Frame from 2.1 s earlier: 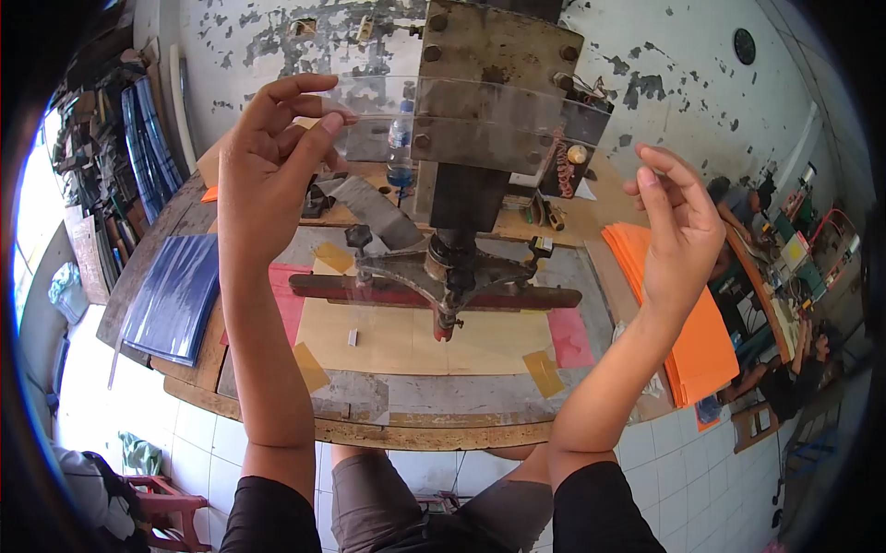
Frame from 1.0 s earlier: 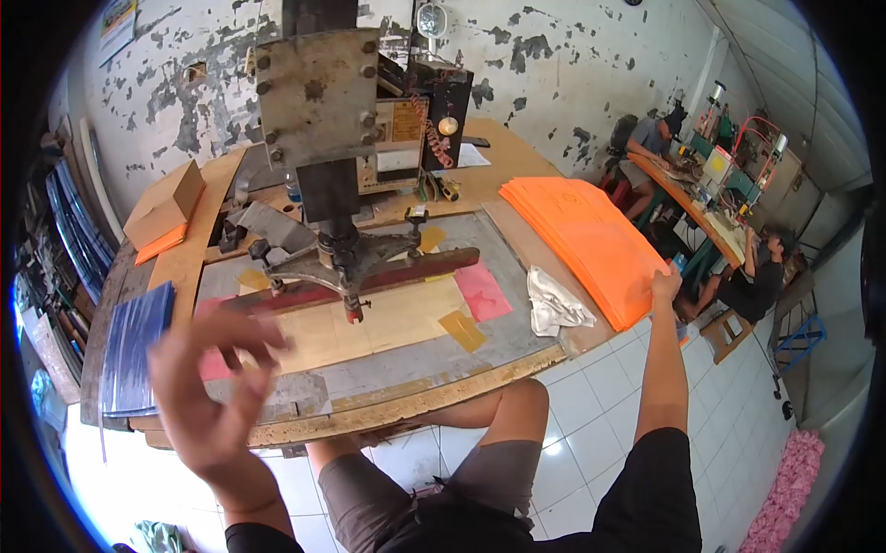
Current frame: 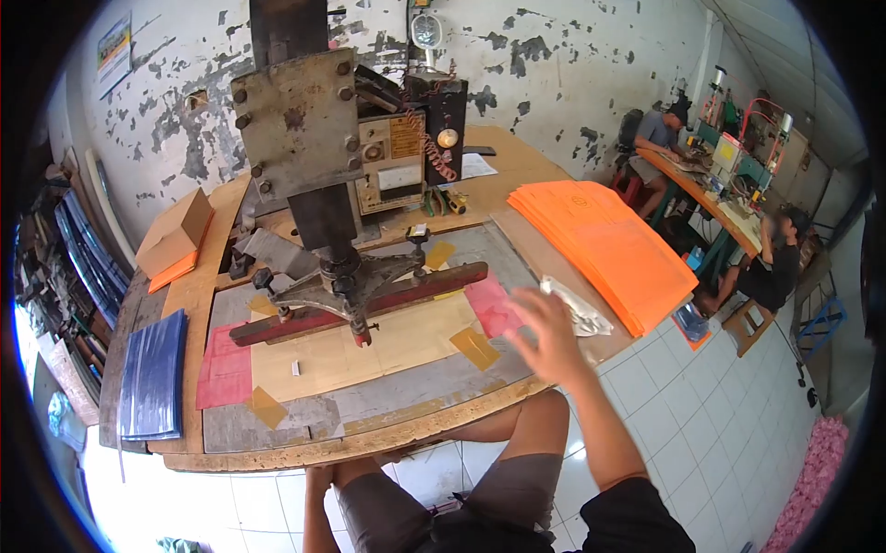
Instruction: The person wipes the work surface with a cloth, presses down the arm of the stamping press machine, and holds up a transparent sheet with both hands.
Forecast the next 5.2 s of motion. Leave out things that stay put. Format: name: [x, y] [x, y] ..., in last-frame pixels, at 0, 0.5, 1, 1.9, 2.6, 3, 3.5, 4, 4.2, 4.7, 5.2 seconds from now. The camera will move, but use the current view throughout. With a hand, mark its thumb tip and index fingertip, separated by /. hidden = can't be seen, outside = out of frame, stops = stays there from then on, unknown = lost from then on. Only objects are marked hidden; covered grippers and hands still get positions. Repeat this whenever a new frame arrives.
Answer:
left hand: [331, 453]/[329, 451] [337, 465]/[335, 460] [345, 452]/[333, 440] [347, 454]/[331, 439] [353, 455]/[336, 436] stops
right hand: [508, 333]/[511, 302] [473, 359]/[476, 333] [472, 362]/[472, 337] [474, 361]/[475, 341] [475, 363]/[475, 343] [478, 359]/[478, 342] stops

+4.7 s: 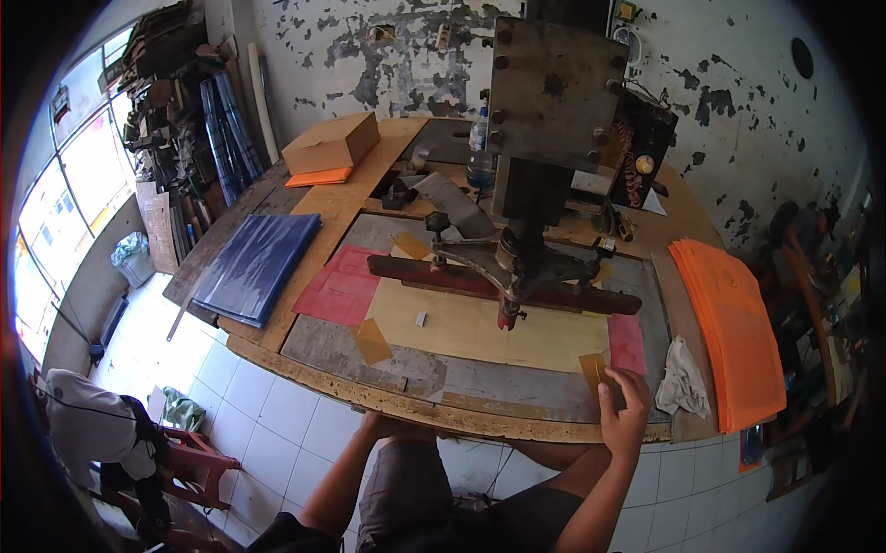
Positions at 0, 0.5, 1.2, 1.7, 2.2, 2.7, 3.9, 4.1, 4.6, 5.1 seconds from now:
transparent plastic sheet: hidden hidden hidden hidden hidden hidden [263, 257] [258, 258] [258, 251] [519, 505]
left hand: [412, 422]/[406, 400] [412, 419]/[406, 400] [411, 420]/[406, 402] [405, 425]/[401, 415] [266, 324]/[268, 325] [261, 307]/[251, 304] [244, 291]/[241, 298] [231, 272]/[229, 278] [268, 238]/[273, 221] [500, 525]/[510, 505]
right hand: [602, 387]/[609, 373] [604, 386]/[611, 372] [605, 387]/[611, 373] [605, 387]/[611, 372] [605, 388]/[610, 374] [604, 387]/[610, 373] [603, 388]/[612, 375] [603, 389]/[612, 375] [595, 400]/[603, 385] [522, 468]/[507, 461]

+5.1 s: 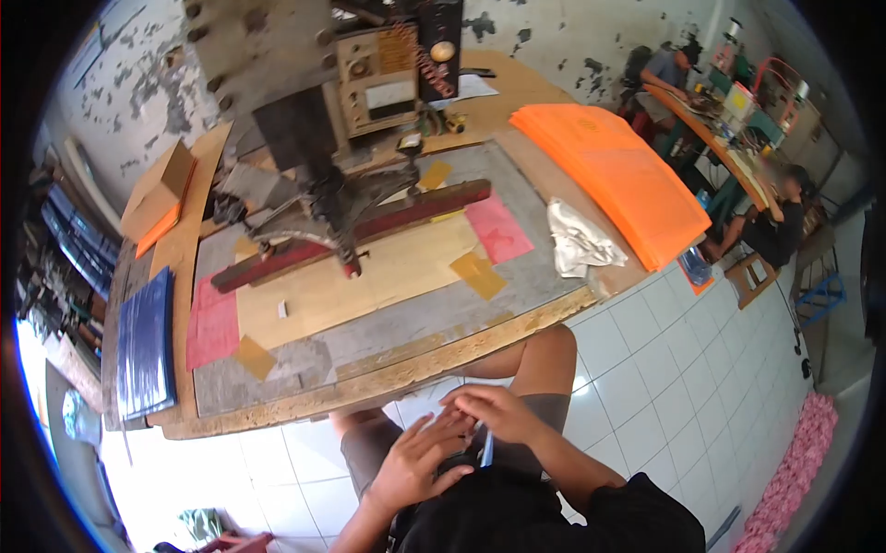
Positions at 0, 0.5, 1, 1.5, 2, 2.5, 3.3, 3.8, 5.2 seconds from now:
white cloth: [580, 242] [580, 242] [565, 233] [451, 302] [467, 258] [467, 254] [372, 323] [508, 232] [488, 286]
transparent plastic sheet: [473, 440] [438, 375] [446, 346] [454, 339] [440, 330] [435, 328] stops
left hand: [469, 468]/[463, 445] [402, 419]/[384, 383] [406, 383]/[391, 353] [423, 377]/[403, 348] [413, 370]/[396, 341] [404, 361]/[378, 330] [402, 366]/[387, 345] [404, 363]/[388, 342] [423, 370]/[358, 313]
right hand: [457, 401]/[440, 401] [559, 305]/[563, 294] [565, 246]/[569, 223] [472, 320]/[459, 290] [475, 277]/[471, 247] [471, 271]/[469, 241] [391, 335]/[361, 323] [513, 255]/[502, 232] [507, 298]/[486, 281]

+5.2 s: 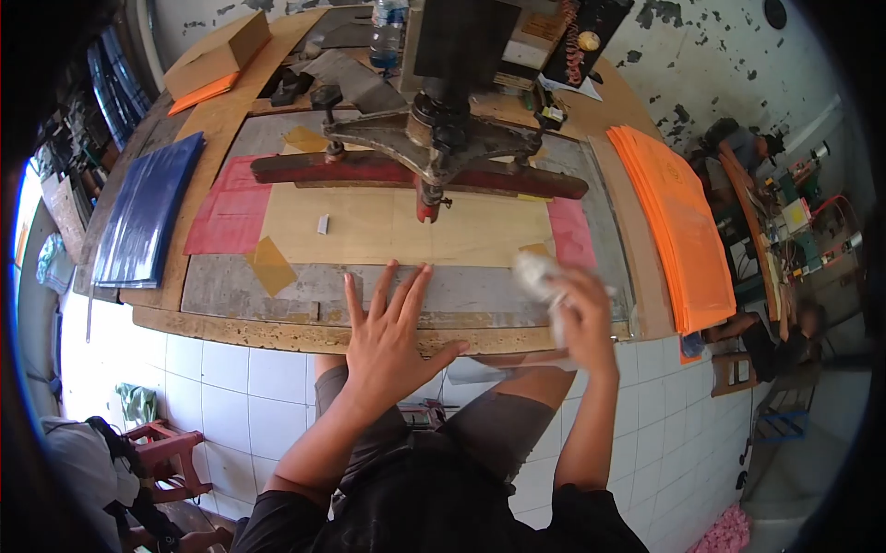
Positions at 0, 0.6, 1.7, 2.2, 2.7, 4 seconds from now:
white cloth: [544, 283] [568, 231] [509, 263] [547, 285] [483, 329] [480, 335]
transparent plastic sheet: [487, 307] [490, 307] [484, 308] [482, 307] [486, 308] [474, 294]
left hand: [458, 346]/[418, 263] [462, 346]/[423, 268] [440, 342]/[432, 284] [445, 354]/[436, 289] [440, 343]/[441, 290] [431, 310]/[434, 270]
right hand: [562, 305]/[551, 281] [570, 255]/[573, 225] [511, 293]/[515, 258] [545, 325]/[548, 293] [491, 361]/[478, 329] [499, 360]/[481, 333]

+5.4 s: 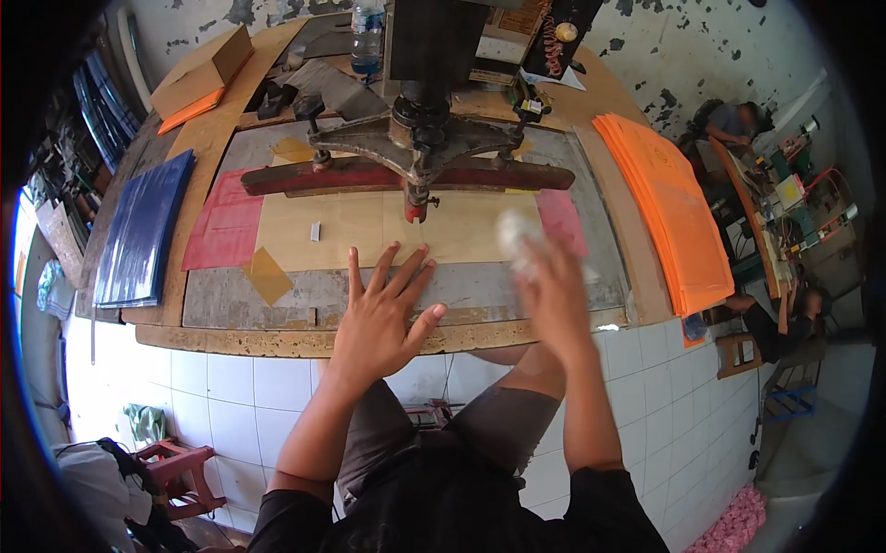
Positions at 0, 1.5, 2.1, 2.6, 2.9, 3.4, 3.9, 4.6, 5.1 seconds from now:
white cloth: [522, 242] [500, 293] [595, 292] [531, 275] [484, 331] [471, 344] [561, 300] [477, 320] [631, 263]
right hand: [519, 280]/[522, 242] [500, 328]/[504, 297] [592, 315]/[598, 295] [532, 305]/[536, 280] [487, 353]/[483, 329] [461, 369]/[443, 355] [538, 325]/[540, 303] [476, 353]/[460, 327] [586, 300]/[599, 265]

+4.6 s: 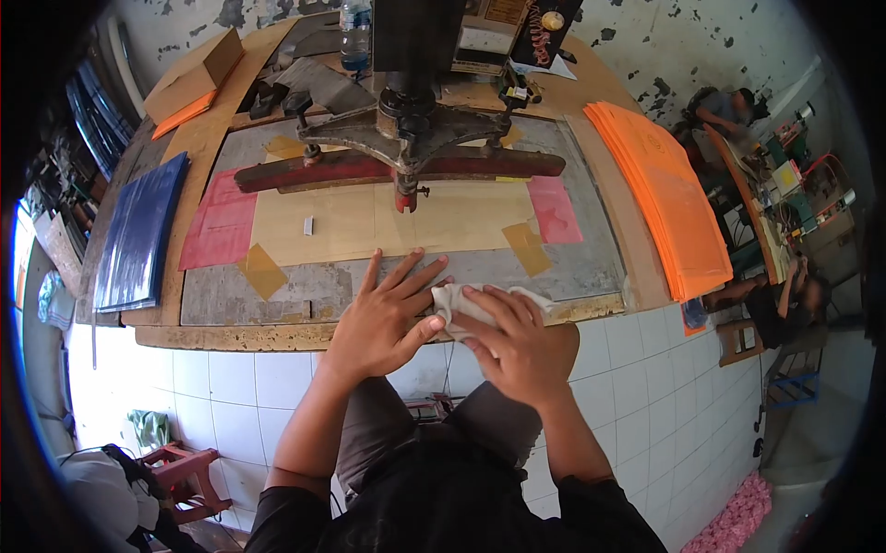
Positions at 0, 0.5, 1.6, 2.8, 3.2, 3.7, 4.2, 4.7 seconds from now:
white cloth: [471, 307] [625, 247] [627, 256] [501, 233] [433, 263] [459, 247] [418, 252] [554, 216]
transparent plastic sheet: [471, 281] [476, 291] [471, 286] [466, 305] stops
left hand: [446, 322]/[448, 281] [463, 369]/[453, 305] [407, 356]/[395, 315] [440, 366]/[432, 320] [442, 365]/[434, 320] [443, 363]/[435, 316] stops
right hand: [471, 341]/[453, 315] [581, 285]/[592, 250] [560, 261]/[560, 249] [525, 254]/[506, 227] [483, 276]/[453, 257] [494, 272]/[469, 249] [455, 271]/[425, 251] [568, 238]/[560, 212]

